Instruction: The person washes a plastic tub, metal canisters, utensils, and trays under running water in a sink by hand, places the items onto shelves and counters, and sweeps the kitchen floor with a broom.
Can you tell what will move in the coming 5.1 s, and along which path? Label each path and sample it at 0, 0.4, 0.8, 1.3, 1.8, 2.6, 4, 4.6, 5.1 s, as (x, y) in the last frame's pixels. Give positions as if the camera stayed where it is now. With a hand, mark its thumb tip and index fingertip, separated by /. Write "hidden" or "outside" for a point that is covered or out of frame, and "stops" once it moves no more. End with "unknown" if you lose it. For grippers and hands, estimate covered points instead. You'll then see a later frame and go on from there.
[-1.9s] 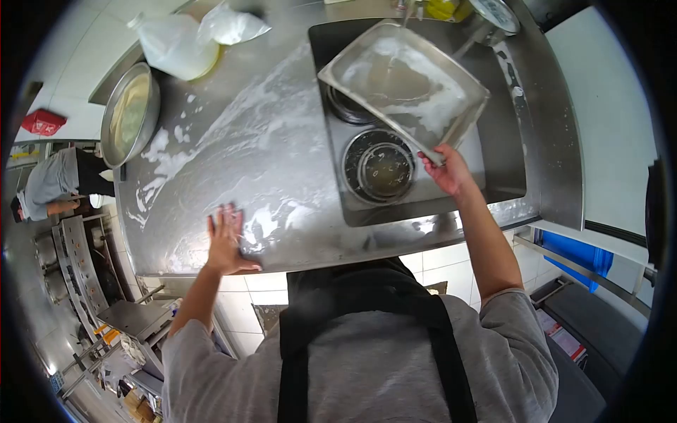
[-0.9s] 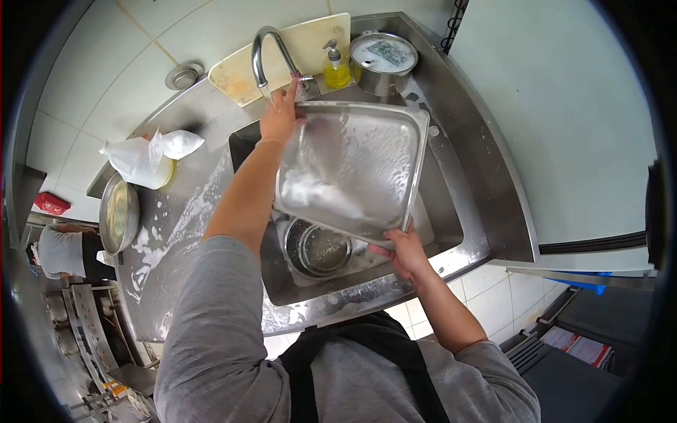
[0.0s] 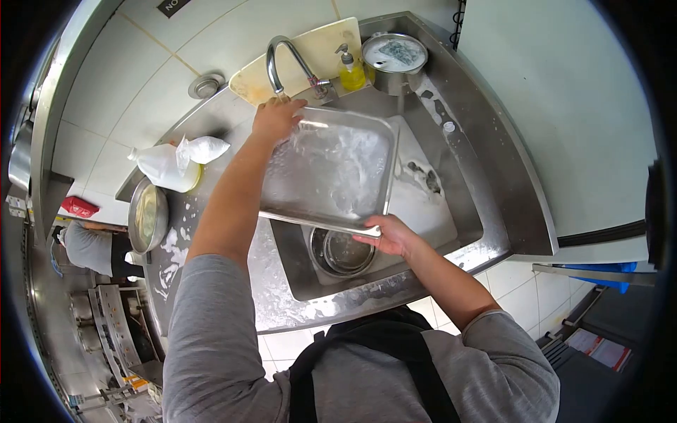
rectangular steel tray: (328, 169) (358, 150) (319, 151) (278, 169) (330, 159) (364, 157) (280, 186) (370, 129) (358, 158)
left hand: (300, 111)/(304, 101) (293, 99)/(311, 100) (256, 124)/(273, 123) (225, 166)/(243, 157) (262, 139)/(274, 134) (301, 158)/(311, 157) (226, 196)/(226, 187) (320, 141)/(316, 136) (311, 118)/(307, 102)
right hand: (365, 223)/(354, 221) (419, 194)/(427, 166) (341, 197)/(345, 162) (255, 133)/(256, 126) (385, 133)/(377, 140) (393, 206)/(396, 192) (353, 148)/(354, 150) (432, 138)/(411, 101) (429, 182)/(429, 156)

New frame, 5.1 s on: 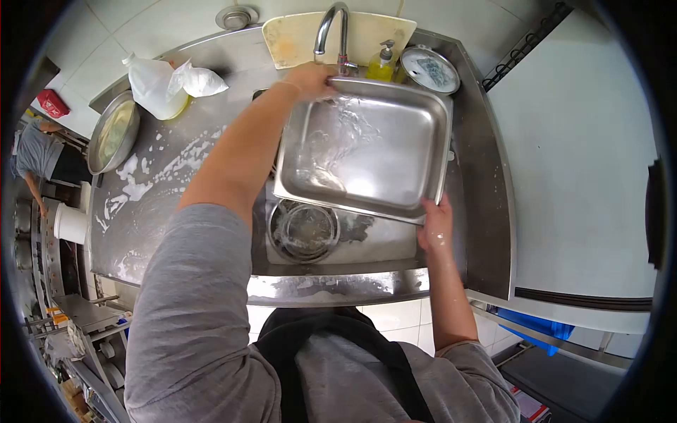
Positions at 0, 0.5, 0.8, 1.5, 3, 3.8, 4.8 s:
rectangular steel tray: (364, 150) (293, 145) (292, 137) (304, 154) (293, 142) (281, 141) (274, 191)
left hand: (332, 94)/(334, 77) (234, 140)/(239, 110) (250, 168)/(268, 136) (247, 126)/(271, 138) (241, 143)/(267, 142) (220, 169)/(240, 158) (177, 213)/(213, 184)
right hand: (424, 199)/(431, 176) (351, 190)/(352, 176) (378, 135)/(347, 139) (379, 132)/(353, 132) (291, 72)/(298, 77) (381, 125)/(379, 119) (263, 249)/(238, 227)

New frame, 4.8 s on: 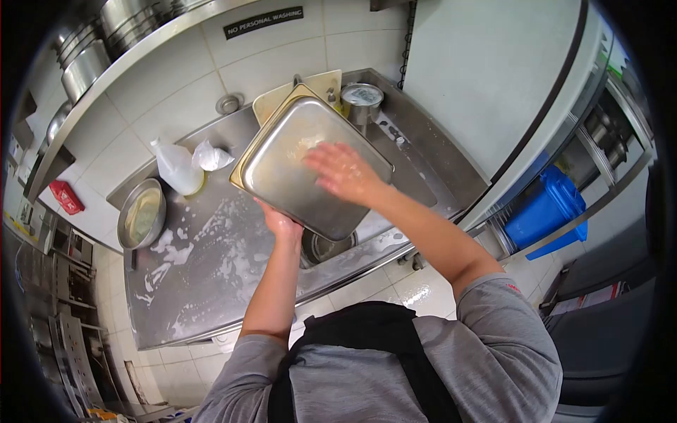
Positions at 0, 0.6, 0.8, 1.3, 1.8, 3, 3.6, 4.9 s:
rectangular steel tray: (312, 164) (306, 152) (317, 147) (299, 141) (454, 220) (546, 327) (609, 261) hidden
left hand: (255, 196)/(271, 180) (264, 178)/(276, 163) (293, 157)/(307, 146) (259, 158)/(273, 146) (458, 183)/(454, 197) (605, 170)/(611, 151) unknown
right hand: (320, 180)/(308, 161) (408, 189)/(406, 187) (432, 152)/(449, 130) (471, 271)/(471, 269) (501, 315)/(500, 313) (560, 349)/(557, 342) (626, 276)/(621, 281) unknown

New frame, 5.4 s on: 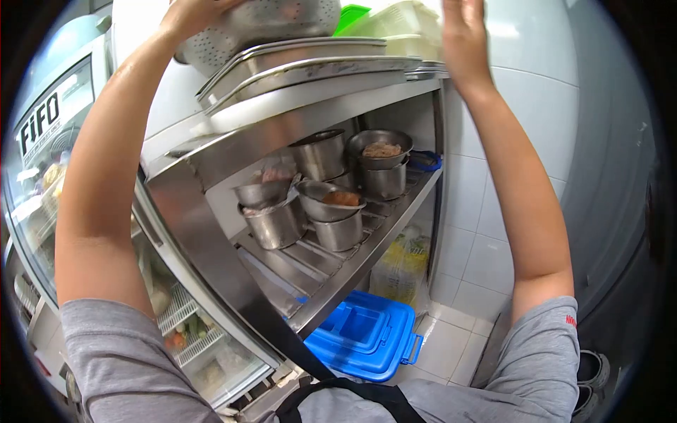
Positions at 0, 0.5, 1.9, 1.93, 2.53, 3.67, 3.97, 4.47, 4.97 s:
stacked metal colanders: (262, 23) (281, 14) hidden hidden hidden hidden hidden hidden hidden

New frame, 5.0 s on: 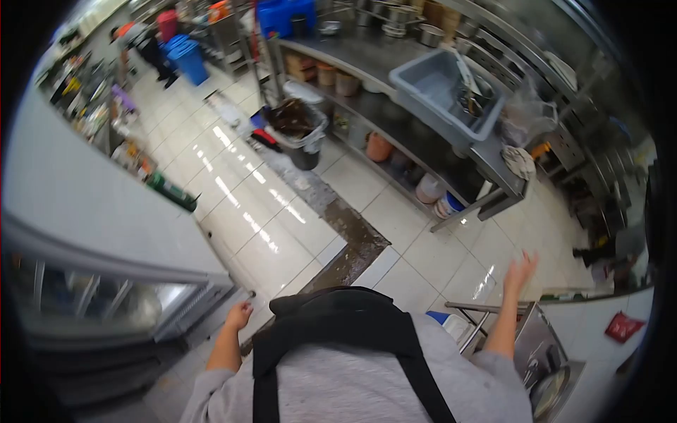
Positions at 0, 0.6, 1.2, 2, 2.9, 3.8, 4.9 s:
gray plastic tub with canisters and utensils: (450, 94) (450, 94) (437, 80) (376, 94) (200, 88) (122, 109) (91, 120)
left hand: (253, 309)/(249, 305) (294, 158)/(293, 158) (417, 87)/(413, 91) (319, 97)/(306, 96) (157, 111)/(153, 120) (101, 144)/(99, 152) (83, 134)/(80, 139)
right hand: (514, 260)/(525, 250) (471, 135)/(465, 139) (500, 90)/(495, 91) (458, 89)/(452, 99) (258, 51)/(257, 58) (150, 76)/(150, 78) (106, 122)/(108, 125)

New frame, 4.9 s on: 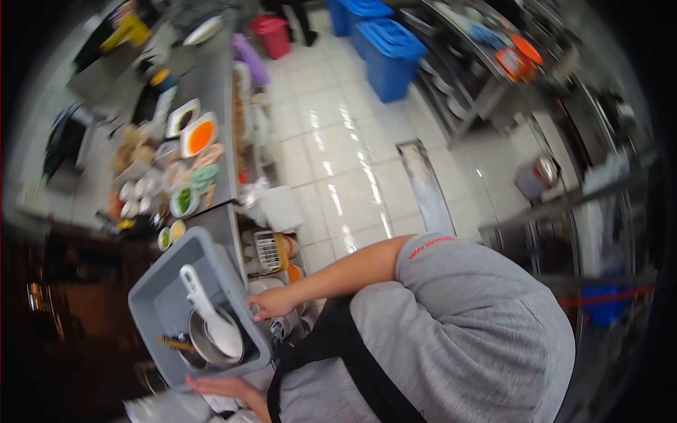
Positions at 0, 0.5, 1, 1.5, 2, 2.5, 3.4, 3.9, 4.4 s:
gray plastic tub with canisters and utensils: (199, 312) (266, 290) stops
red-handled broom: (598, 299) (598, 299) (570, 298) (571, 307) (579, 278) (504, 196) (329, 124) (386, 188) (466, 319)
left hand: (199, 380)/(187, 375) (200, 273)/(140, 269) (441, 193)/(446, 164) (480, 201)/(490, 189) (510, 222)/(514, 219) (517, 217)/(508, 207) (350, 132)/(347, 133) (386, 176)/(384, 191) (436, 295)/(441, 301)
right hand: (258, 320)/(256, 305) (417, 274)/(405, 276) (601, 290)/(594, 307) (615, 312)/(612, 311) unknown

